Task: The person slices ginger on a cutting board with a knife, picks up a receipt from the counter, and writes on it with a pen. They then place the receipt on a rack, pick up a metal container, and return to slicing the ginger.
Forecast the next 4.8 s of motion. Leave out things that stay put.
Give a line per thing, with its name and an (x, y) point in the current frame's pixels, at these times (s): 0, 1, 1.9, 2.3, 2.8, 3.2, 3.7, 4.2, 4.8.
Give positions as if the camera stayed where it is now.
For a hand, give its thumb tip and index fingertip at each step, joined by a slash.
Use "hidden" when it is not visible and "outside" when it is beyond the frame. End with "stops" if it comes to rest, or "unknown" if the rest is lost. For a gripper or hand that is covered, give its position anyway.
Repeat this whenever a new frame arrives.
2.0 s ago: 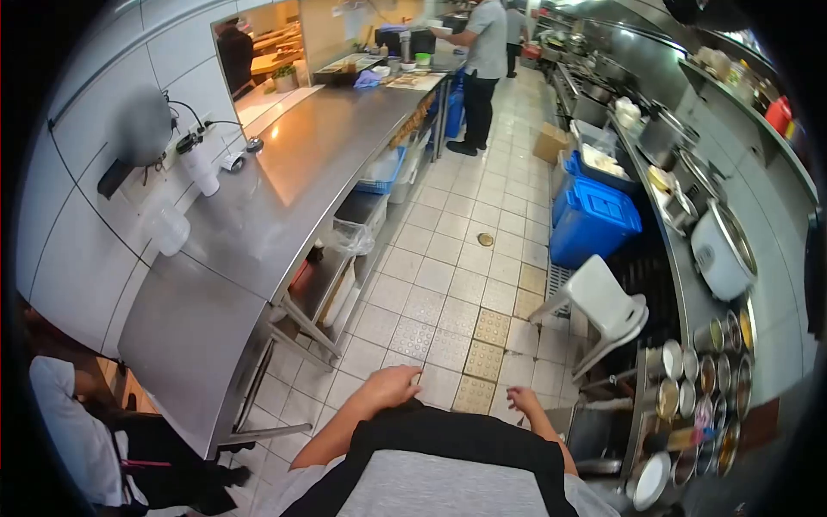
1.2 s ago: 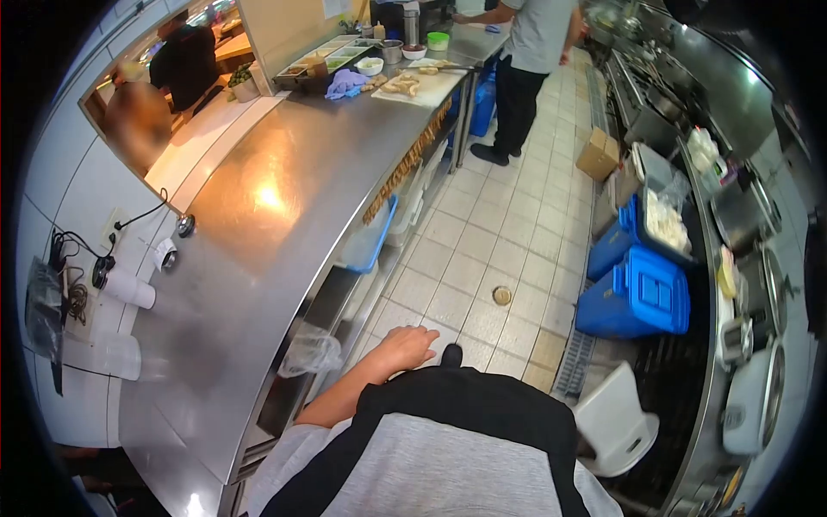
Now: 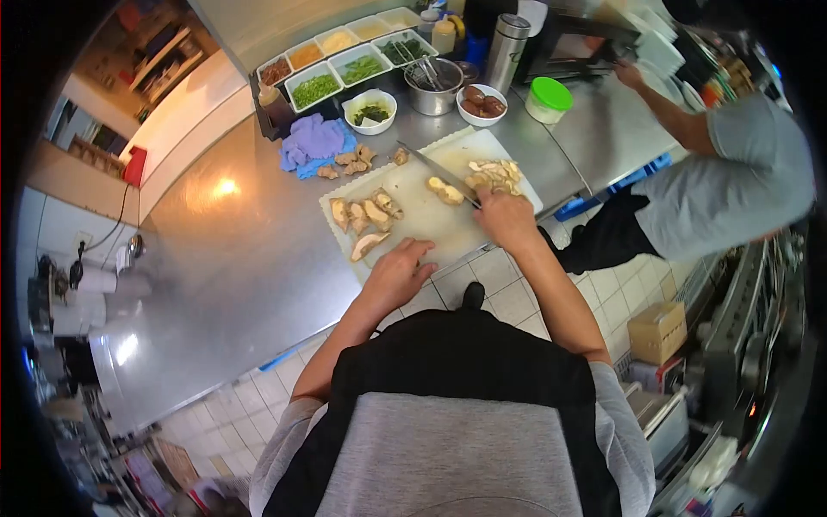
kitchen knife with black handle: (446, 177) (473, 179) (467, 150) (460, 170) (453, 170) (462, 158) (458, 171) (503, 184) (462, 158)
knobbly piece of ginger: (445, 190) (445, 168) (457, 165) (454, 160) (449, 160) (456, 167) (451, 160) (483, 172) (468, 164)
left hand: (432, 268)/(432, 247) (460, 179)/(445, 165) (460, 168)/(443, 147) (453, 166)/(437, 144) (450, 168)/(434, 145) (463, 170)/(442, 145) (449, 170)/(443, 150) (477, 173)/(471, 151) (462, 170)/(458, 150)
right hand: (481, 212)/(487, 201) (505, 207)/(493, 168) (496, 179)/(483, 155) (494, 195)/(481, 159) (491, 199)/(481, 159) (493, 184)/(482, 165) (492, 195)/(481, 160) (501, 159)/(487, 154) (490, 181)/(489, 155)

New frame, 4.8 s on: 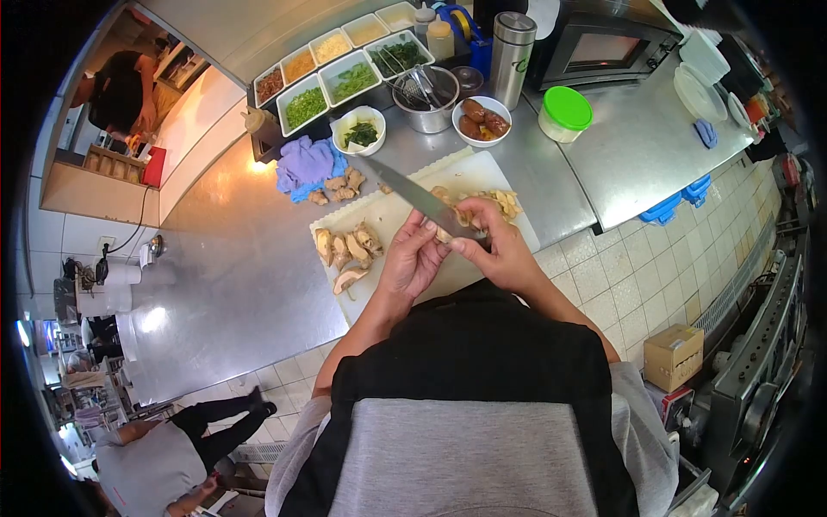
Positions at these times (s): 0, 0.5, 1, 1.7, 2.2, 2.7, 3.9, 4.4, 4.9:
kitchen knife with black handle: (433, 208) (423, 235) (420, 230) (452, 201) (417, 237) (419, 235) (429, 213) (420, 218) (459, 218)
knobbly piece of ginger: (443, 211) (450, 213) (448, 219) (449, 239) (446, 223) (447, 228) (440, 247) (436, 250) (428, 239)
left hand: (429, 224)/(433, 193) (435, 224)/(436, 197) (436, 236)/(436, 207) (437, 240)/(444, 221) (428, 236)/(432, 211) (426, 239)/(433, 219) (424, 245)/(438, 225) (422, 245)/(435, 226) (414, 243)/(425, 220)
right hand: (455, 243)/(463, 206) (451, 265)/(460, 195) (447, 261)/(454, 201) (453, 229)/(461, 202) (448, 268)/(450, 200) (447, 267)/(453, 204) (442, 245)/(443, 210) (438, 247)/(441, 211) (452, 221)/(444, 203)

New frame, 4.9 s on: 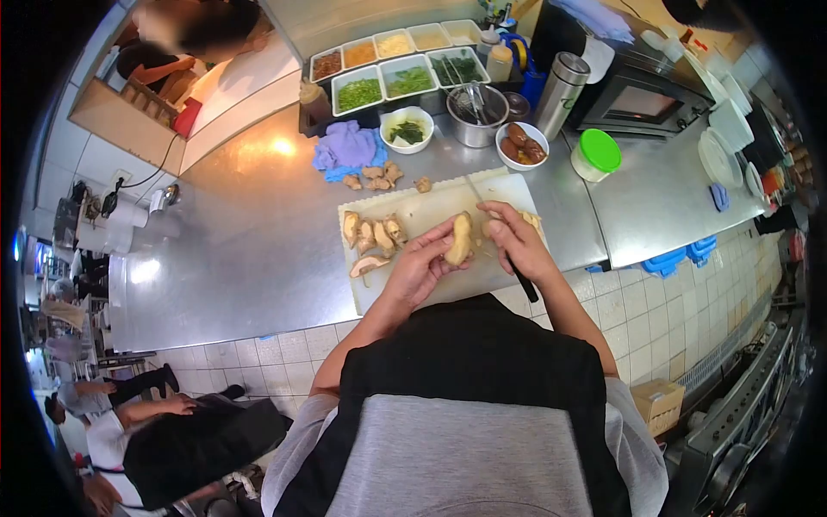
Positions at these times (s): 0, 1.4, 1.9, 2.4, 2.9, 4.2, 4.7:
kitchen knife with black handle: (494, 225) (460, 223) (479, 218) (477, 218) (476, 219) (501, 211) (485, 213)
knobbly piece of ginger: (460, 239) (455, 242) (476, 252) (468, 238) (471, 236) (454, 245) (448, 231)
left hand: (448, 239)/(460, 222) (453, 256)/(457, 229) (472, 263)/(480, 238) (462, 247)/(467, 228) (462, 242)/(466, 227) (447, 242)/(456, 233) (449, 237)/(445, 222)
right hand: (488, 226)/(481, 209) (476, 249)/(470, 229) (490, 229)/(480, 232) (490, 238)/(478, 223) (489, 241)/(478, 226) (516, 208)/(488, 219) (499, 214)/(475, 224)

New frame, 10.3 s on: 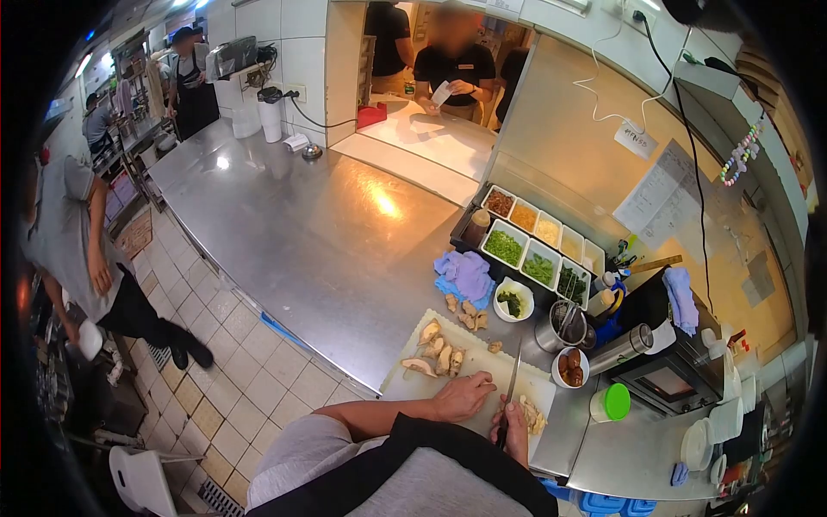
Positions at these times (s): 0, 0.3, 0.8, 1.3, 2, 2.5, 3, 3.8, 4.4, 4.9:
kitchen knife with black handle: (509, 392) (509, 392) (511, 376) (502, 378) (480, 389) stops
left hand: (483, 398)/(493, 388) (482, 402)/(494, 389) (381, 334)/(378, 309) (368, 325)/(367, 308) (316, 347)/(330, 353) (227, 356)/(234, 362) (235, 238)/(238, 241) (239, 226)/(241, 228) (207, 284)/(218, 290) (202, 285)/(213, 292)
right hand: (512, 404)/(501, 399) (509, 405)/(502, 398) (502, 408)/(523, 390) (491, 405)/(516, 383) (344, 337)/(348, 329) (350, 296)/(362, 282) (354, 279)/(366, 267) (373, 278)/(386, 272) stops

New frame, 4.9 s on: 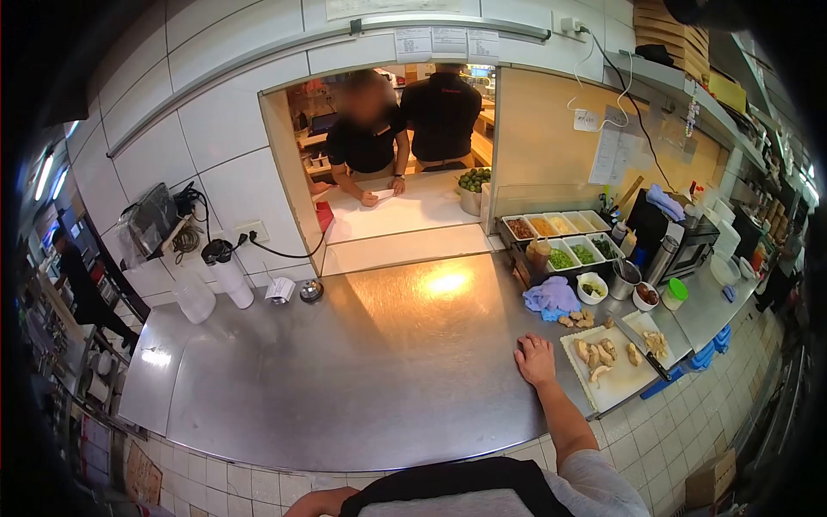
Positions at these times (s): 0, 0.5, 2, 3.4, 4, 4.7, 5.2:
left hand: (354, 504)/(366, 498) (367, 501)/(375, 490) (377, 516)/(386, 504) (342, 424)/(341, 431) (320, 417)/(331, 423) (143, 265)/(139, 255) (98, 269)/(97, 258)
right hand: (518, 352)/(522, 341) (517, 353)/(521, 340) (518, 352)/(522, 340) (518, 352)/(521, 339) (519, 352)/(522, 340) (470, 379)/(484, 365) (469, 377)/(481, 366)

